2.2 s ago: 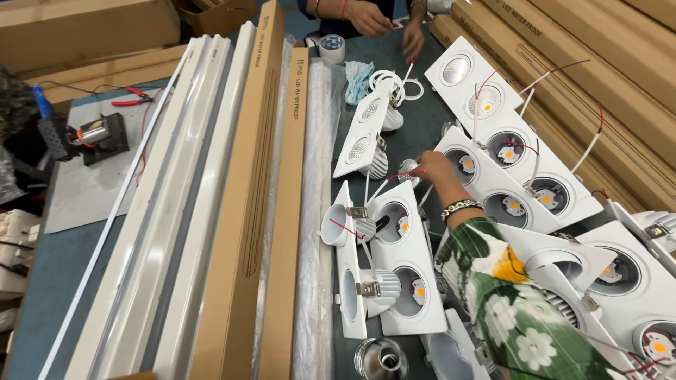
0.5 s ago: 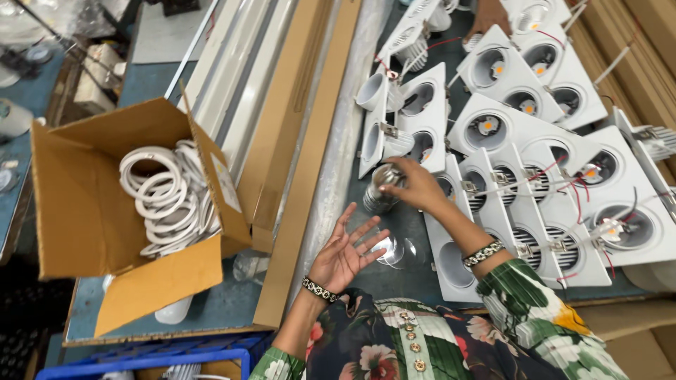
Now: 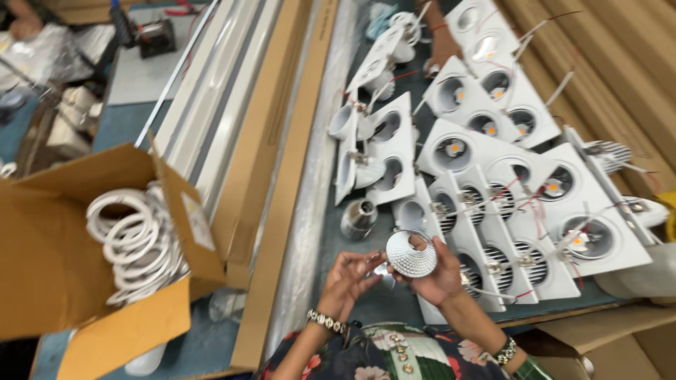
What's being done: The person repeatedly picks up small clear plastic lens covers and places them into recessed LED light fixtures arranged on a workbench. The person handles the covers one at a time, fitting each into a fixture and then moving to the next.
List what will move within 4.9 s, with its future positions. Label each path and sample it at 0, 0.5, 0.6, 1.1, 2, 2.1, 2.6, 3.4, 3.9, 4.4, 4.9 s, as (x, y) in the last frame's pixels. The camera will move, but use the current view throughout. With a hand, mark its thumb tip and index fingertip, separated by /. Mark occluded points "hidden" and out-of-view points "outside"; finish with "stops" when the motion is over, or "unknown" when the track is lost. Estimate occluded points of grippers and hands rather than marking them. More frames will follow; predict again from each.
silver reflector cup: (411, 253) (406, 254) (398, 260) (395, 271) (395, 283) (381, 279) (397, 275) (399, 262) (405, 269) (400, 248) (421, 67)
clear round lens cover: (372, 269) (370, 274) (376, 271) (382, 273) (384, 286) (385, 286) (397, 278) (398, 271) (403, 279) (396, 251) (420, 71)
left hand: (360, 268)/(359, 256) (390, 298)/(373, 243) (394, 299)/(378, 244) (396, 306)/(386, 253) (393, 315)/(390, 263) (391, 310)/(397, 267) (392, 285)/(381, 251) (400, 283)/(397, 257) (411, 289)/(417, 266) (364, 258)/(368, 242) (371, 261)/(372, 251)
right hand: (437, 238)/(401, 239) (415, 271)/(409, 235) (406, 279)/(404, 239) (400, 291)/(399, 246) (402, 313)/(397, 256) (398, 309)/(395, 253) (406, 276)/(397, 249) (416, 287)/(415, 256) (414, 290)/(410, 257) (405, 253)/(397, 224) (425, 83)/(428, 59)

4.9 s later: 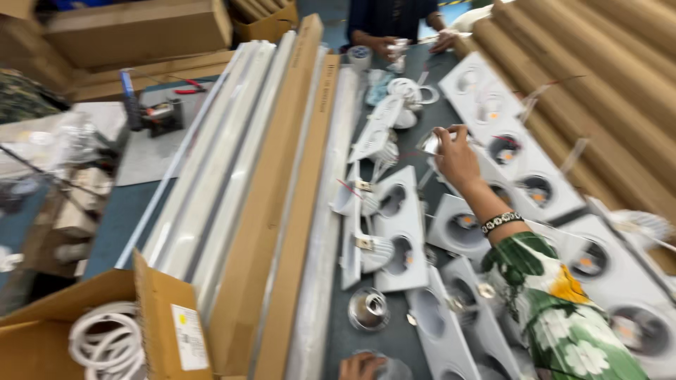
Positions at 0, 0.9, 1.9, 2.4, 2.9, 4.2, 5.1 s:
silver reflector cup: (431, 142) hidden (419, 166) stops
silver reflector cup: (369, 308) (369, 308) (372, 312) (402, 344) outside outside outside
clear round lens cover: hidden hidden (361, 366) outside outside outside outside
left hand: (386, 357)/(387, 345) (387, 362)/(391, 348) outside/(346, 345) outside/(350, 353) outside outside outside
right hand: (437, 154)/(439, 130) (421, 154)/(421, 144) (377, 326)/(384, 285) (402, 362)/(400, 312) outside outside outside

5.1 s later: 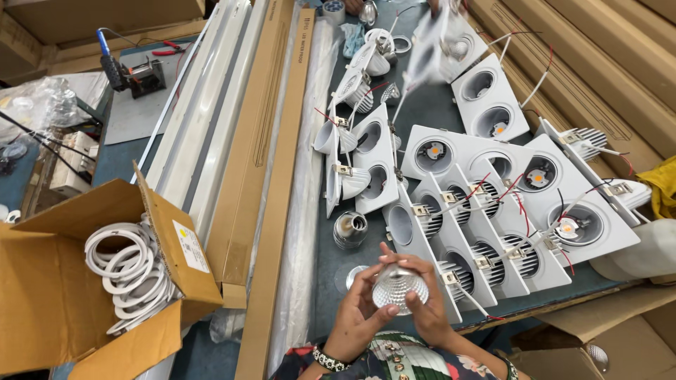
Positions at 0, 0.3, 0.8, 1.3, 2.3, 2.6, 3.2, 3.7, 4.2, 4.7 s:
silver reflector cup: (399, 289) (400, 289) (389, 278) (380, 280) (423, 113) (409, 117) stops
silver reflector cup: (351, 228) (351, 228) (351, 228) (351, 228) (351, 228) (351, 228) (351, 220) (353, 220) (385, 214) (419, 267)
clear round lens cover: (399, 292) (393, 293) (392, 284) (385, 287) (425, 122) (408, 116) hidden hidden hidden hidden
clear round lens cover: hidden hidden hidden hidden hidden hidden hidden (371, 283) (353, 270) (378, 277)
left hand: (399, 305)/(383, 260) (395, 309)/(384, 266) (390, 292)/(379, 256) (387, 282)/(384, 261) (402, 254)/(394, 246) (402, 277)/(399, 272) (384, 303)/(393, 262) (391, 300)/(380, 260) (349, 268)/(347, 238) (375, 279)/(378, 253)
right hand: (411, 293)/(401, 264) (401, 302)/(399, 280) (415, 275)/(405, 265) (410, 287)/(400, 259) (428, 111)/(438, 101) (433, 96)/(440, 85) (358, 237)/(345, 202) (360, 235)/(359, 201) (386, 244)/(378, 200) (455, 266)/(404, 249)

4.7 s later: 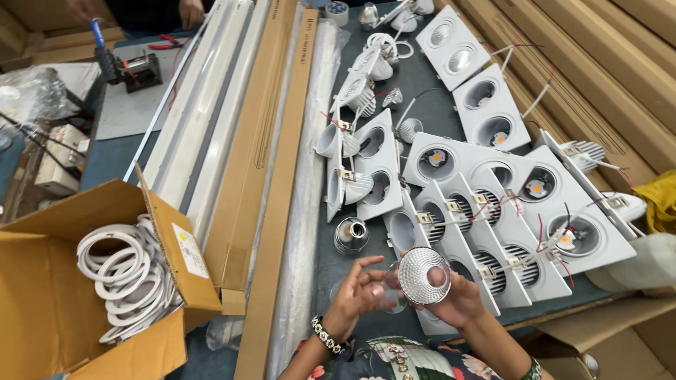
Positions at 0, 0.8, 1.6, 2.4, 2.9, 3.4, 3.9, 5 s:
silver reflector cup: (424, 275) (401, 284) (399, 283) (399, 284) (380, 283) (397, 294) (391, 286) (465, 142)
clear round lens cover: (380, 285) (367, 292) (372, 286) (383, 286) (380, 283) (398, 296) (391, 293) (458, 142)
left hand: (377, 287)/(380, 260) (382, 301)/(370, 254) (384, 314)/(370, 258) (392, 317)/(380, 258) (390, 309)/(376, 258) (394, 307)/(387, 271) (390, 296)/(385, 270) (372, 287)/(368, 286)
right hand: (459, 276)/(406, 257) (400, 308)/(398, 259) (393, 315)/(396, 260) (393, 321)/(395, 264) (382, 280)/(376, 259) (406, 292)/(403, 275) (409, 298)/(411, 276) (472, 149)/(474, 123)

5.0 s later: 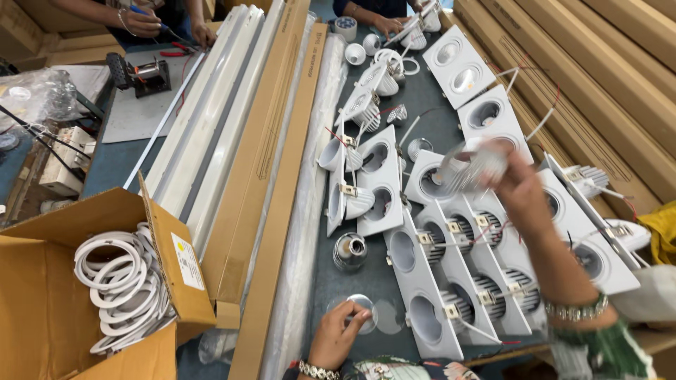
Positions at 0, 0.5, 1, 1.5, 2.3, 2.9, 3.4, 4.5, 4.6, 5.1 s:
silver reflector cup: (472, 169) (464, 133) (460, 149) stops
silver reflector cup: (350, 251) (350, 251) (350, 251) (354, 254) (412, 286) (403, 308) (398, 311) stops
clear round lens cover: (465, 171) (464, 133) hidden hidden hidden hidden hidden hidden hidden hidden
clear round lens cover: (357, 313) (355, 307) (355, 307) (349, 304) (368, 301) (388, 313) (385, 315) (399, 325) (399, 328) (399, 318)
left hand: (367, 314)/(364, 312) (359, 330)/(344, 295) (347, 332)/(342, 295) (339, 309)/(333, 290) (380, 326)/(370, 277) (398, 355)/(390, 297) (396, 354)/(389, 301) (395, 339)/(383, 288) (396, 343)/(385, 291) (392, 324)/(384, 289)
right hand: (478, 180)/(482, 152) (459, 152)/(462, 134) unknown

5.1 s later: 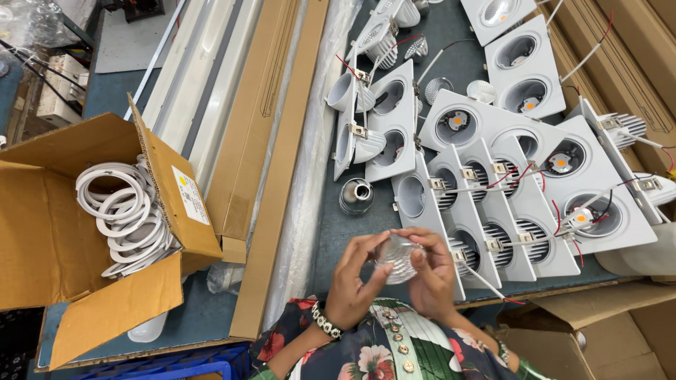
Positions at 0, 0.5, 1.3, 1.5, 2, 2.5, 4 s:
silver reflector cup: (398, 260) (391, 265) (400, 258) (401, 259) (394, 244) (390, 224) (453, 62)
clear round lens cover: (398, 263) (393, 272) (402, 266) (403, 266) (393, 254) (394, 244) hidden
left hand: (390, 269)/(385, 233) (396, 272)/(394, 244) (399, 279)/(408, 252) (403, 282)/(399, 244) (388, 261)/(380, 224) (396, 261)/(392, 225) (363, 267)/(374, 249)
right hand: (414, 258)/(412, 246) (418, 271)/(413, 250) (417, 273)/(407, 244) (426, 265)/(408, 238) (398, 261)/(394, 225) (404, 257)/(392, 231) (472, 62)/(481, 61)

